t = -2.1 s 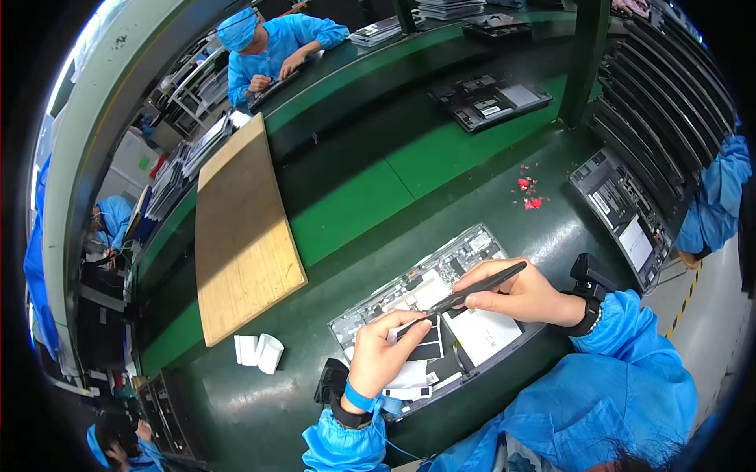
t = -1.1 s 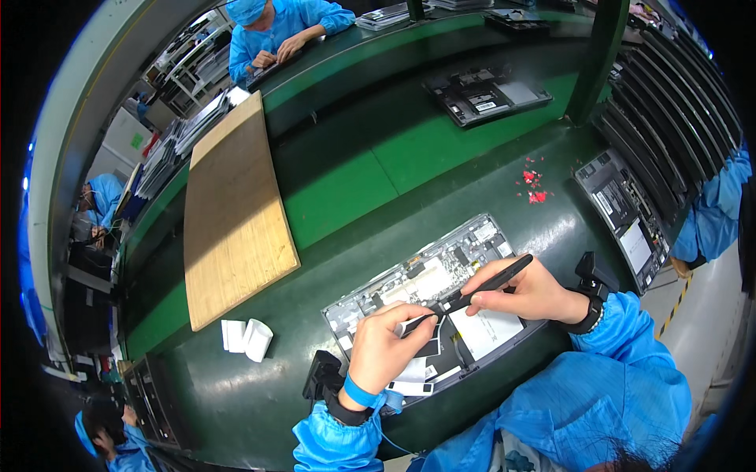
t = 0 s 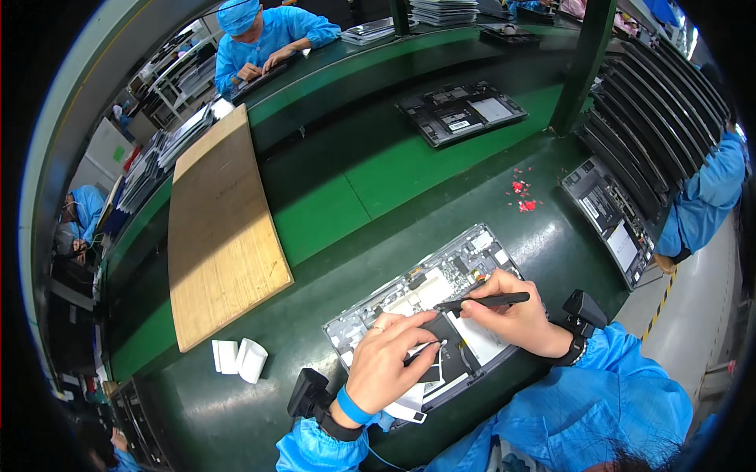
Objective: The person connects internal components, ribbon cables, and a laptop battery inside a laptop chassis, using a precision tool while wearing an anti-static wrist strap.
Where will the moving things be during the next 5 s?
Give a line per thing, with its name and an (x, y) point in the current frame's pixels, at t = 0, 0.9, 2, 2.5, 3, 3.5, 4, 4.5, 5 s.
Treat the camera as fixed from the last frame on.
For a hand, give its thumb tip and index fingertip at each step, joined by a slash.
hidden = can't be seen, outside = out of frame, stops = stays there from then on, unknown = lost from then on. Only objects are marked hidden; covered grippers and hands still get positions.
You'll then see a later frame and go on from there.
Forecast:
black tweezers: (484, 301) (501, 283) (491, 292) (495, 296) (503, 210) (487, 206) (486, 208) (506, 271) (487, 291)
white backing sheet with black tape strips: (419, 378) (413, 380) (428, 364) (431, 365) (449, 331) (444, 336) (441, 345) (435, 357) (433, 369)
left hand: (433, 351)/(429, 341) (439, 343)/(436, 337) (436, 334)/(430, 328) (438, 334)/(435, 329) (473, 318)/(466, 310) (468, 304)/(462, 297) (466, 304)/(460, 297) (445, 330)/(437, 327) (443, 344)/(436, 339)
right hand: (466, 307)/(473, 300) (490, 293)/(487, 277) (482, 304)/(470, 295) (485, 308)/(473, 298) (499, 209)/(492, 210) (482, 214)/(476, 216) (480, 223)/(475, 219) (500, 283)/(486, 274) (479, 310)/(466, 300)

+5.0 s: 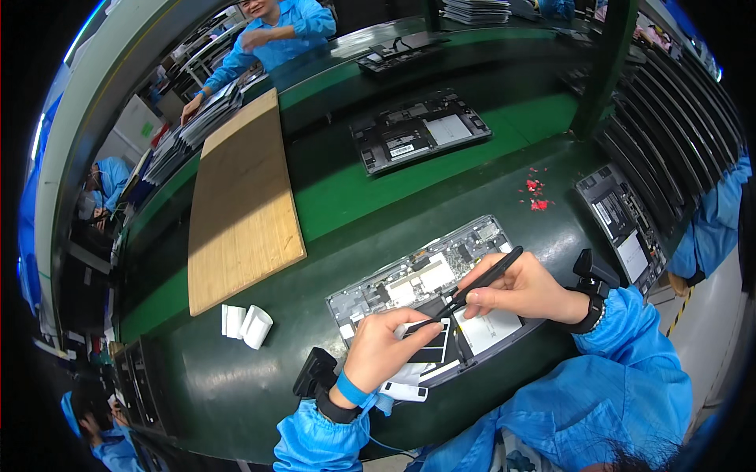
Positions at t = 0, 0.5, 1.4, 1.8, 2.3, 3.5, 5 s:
black tweezers: (482, 281) (488, 276) (440, 264) (438, 268) (491, 248) (334, 94) (523, 269)
white backing sheet with black tape strips: (423, 353) (417, 356) (376, 352) (379, 352) (384, 352) (327, 318) (425, 358)
left hand: (435, 329)/(430, 324) (425, 333)/(422, 327) (382, 328)/(378, 320) (384, 329)/(379, 320) (382, 336)/(382, 330) (303, 290)/(311, 282) (417, 333)/(413, 314)
right hand: (472, 298)/(461, 287) (473, 297)/(466, 290) (420, 272)/(432, 267) (417, 276)/(428, 271) (481, 239)/(481, 238) (317, 98)/(319, 103) (503, 269)/(498, 287)

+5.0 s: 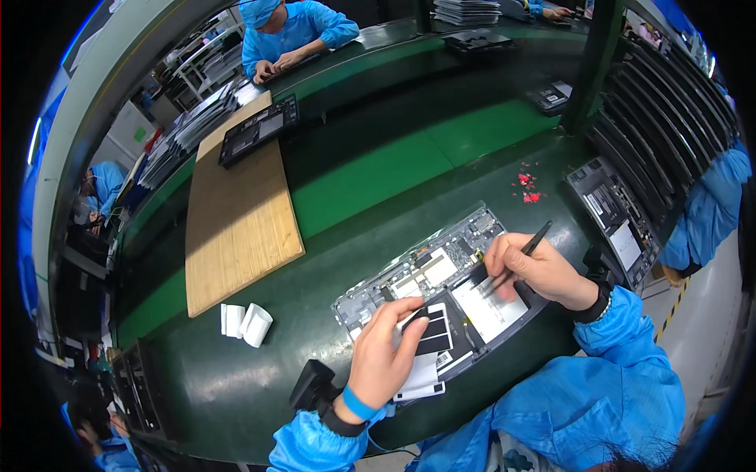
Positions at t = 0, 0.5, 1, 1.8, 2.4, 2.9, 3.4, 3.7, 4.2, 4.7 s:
black tweezers: (521, 254) (481, 273) (475, 279) (490, 269) (485, 259) (489, 262) (491, 282) (487, 283) (519, 214) (489, 190)
white backing sheet with black tape strips: (429, 345) (421, 344) (422, 346) (423, 344) (430, 344) (434, 343) (430, 348) (431, 351) (439, 362) (453, 311)
left hand: (421, 321)/(416, 302) (421, 315)/(416, 309) (424, 318)/(421, 311) (422, 315)/(419, 310) (435, 322)/(432, 314) (438, 323)/(437, 313) (426, 324)/(425, 319) (430, 326)/(428, 321) (446, 335)/(445, 331) (463, 285)/(460, 275)
right hand: (501, 254)/(497, 272) (464, 292)/(453, 277) (461, 298)/(453, 286) (471, 291)/(466, 282) (466, 270)/(468, 265) (470, 270)/(474, 264) (474, 299)/(467, 285) (471, 299)/(463, 287) (510, 218)/(509, 214) (481, 203)/(478, 203)

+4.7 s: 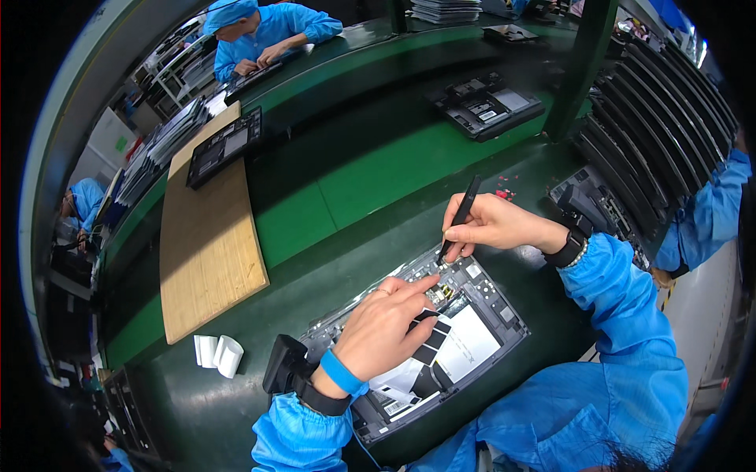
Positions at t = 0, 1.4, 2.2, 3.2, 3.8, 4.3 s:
black tweezers: (459, 217) (466, 302) (454, 296) (396, 301) stops
white backing sheet with black tape strips: (419, 352) (415, 378) (352, 394) (358, 395) (359, 394) (365, 395)
left hand: (431, 324)/(427, 313) (414, 350)/(409, 348) (358, 370)/(355, 363) (357, 368)/(353, 361) (356, 367)/(352, 360) (362, 365)/(355, 358)
right hand: (450, 233)/(448, 232) (450, 326)/(441, 312) (435, 315)/(435, 300) (375, 312)/(389, 306) stops

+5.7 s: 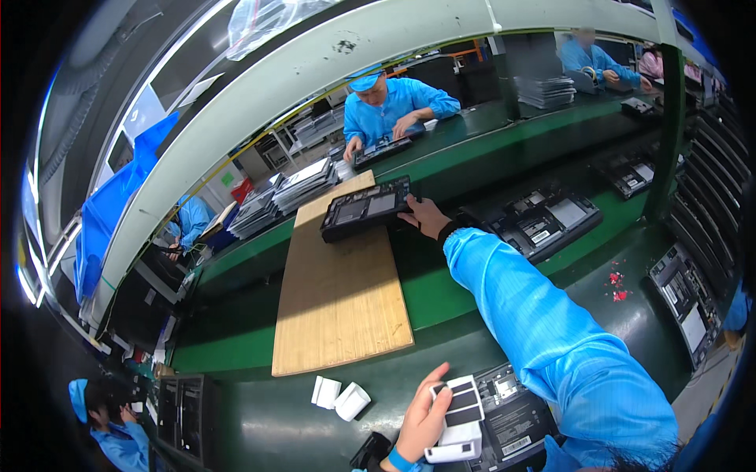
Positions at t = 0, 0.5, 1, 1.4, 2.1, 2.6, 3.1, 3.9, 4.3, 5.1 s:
black tweezers: (419, 201) (504, 238) (623, 301) (639, 360) (561, 371) (561, 375) (580, 359) (570, 369) (594, 366) (578, 375)
white backing sheet with black tape strips: (458, 413) (498, 269) outside outside (512, 435) (516, 437) (517, 431) (519, 437) (533, 431) (537, 433)
open laptop chassis with battery: (365, 205) (421, 173) stops
open laptop chassis with battery: (540, 223) (533, 223) (532, 350) (525, 391) stops
left hand: (445, 391)/(450, 383) (493, 253)/(501, 255) (468, 453)/(468, 428) outside/(466, 468) (507, 411)/(504, 406) (510, 413)/(507, 409) (518, 406)/(516, 401) (524, 411)/(522, 406) stops
right hand: (404, 195)/(404, 203) (565, 199)/(574, 199) (613, 314)/(610, 304) (629, 334)/(626, 353) (545, 390)/(540, 378) (543, 394)/(541, 385) (561, 369)/(569, 362) (551, 377)/(560, 369) (574, 380)/(573, 366) (562, 390)/(560, 380)

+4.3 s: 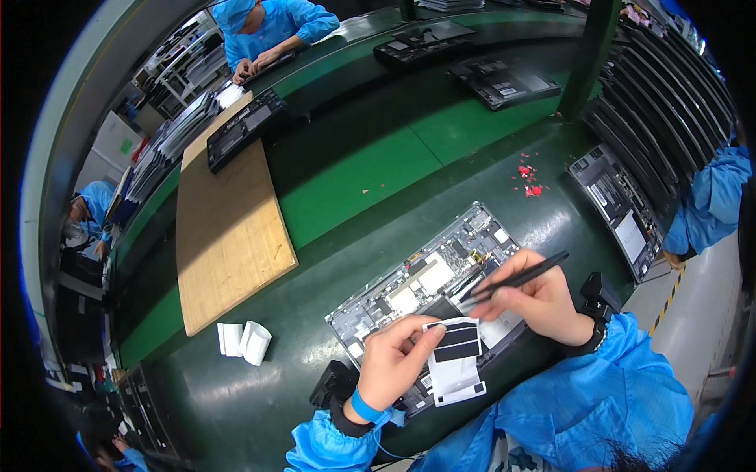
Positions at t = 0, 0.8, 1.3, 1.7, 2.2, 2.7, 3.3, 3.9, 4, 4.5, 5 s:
black tweezers: (517, 277) (498, 288) (492, 187) (486, 186) (494, 171) (489, 275) (482, 289) (486, 289) (504, 269) (442, 252) (428, 263)
white backing sheet with black tape strips: (455, 354) (461, 356) (462, 322) (465, 323) (468, 316) (455, 353) (457, 357) (454, 360) (440, 356) (407, 354) (403, 356)
left hand: (440, 334)/(439, 327) (436, 330)/(436, 327) (466, 287)/(462, 281) (465, 288)/(459, 280) (465, 277)/(458, 271) (438, 322)/(431, 320) (436, 331)/(431, 326) (429, 332)/(424, 330) (411, 332)/(407, 332) (394, 321)/(389, 318) (387, 328)/(383, 324)
right hand: (493, 294)/(490, 277) (480, 306)/(475, 293) (483, 201)/(480, 199) (475, 204)/(474, 202) (479, 194)/(478, 190) (473, 298)/(466, 284) (465, 312)/(459, 299) (465, 313)/(462, 300) (476, 297)/(473, 282) (419, 271)/(430, 261) (403, 279)/(421, 273)

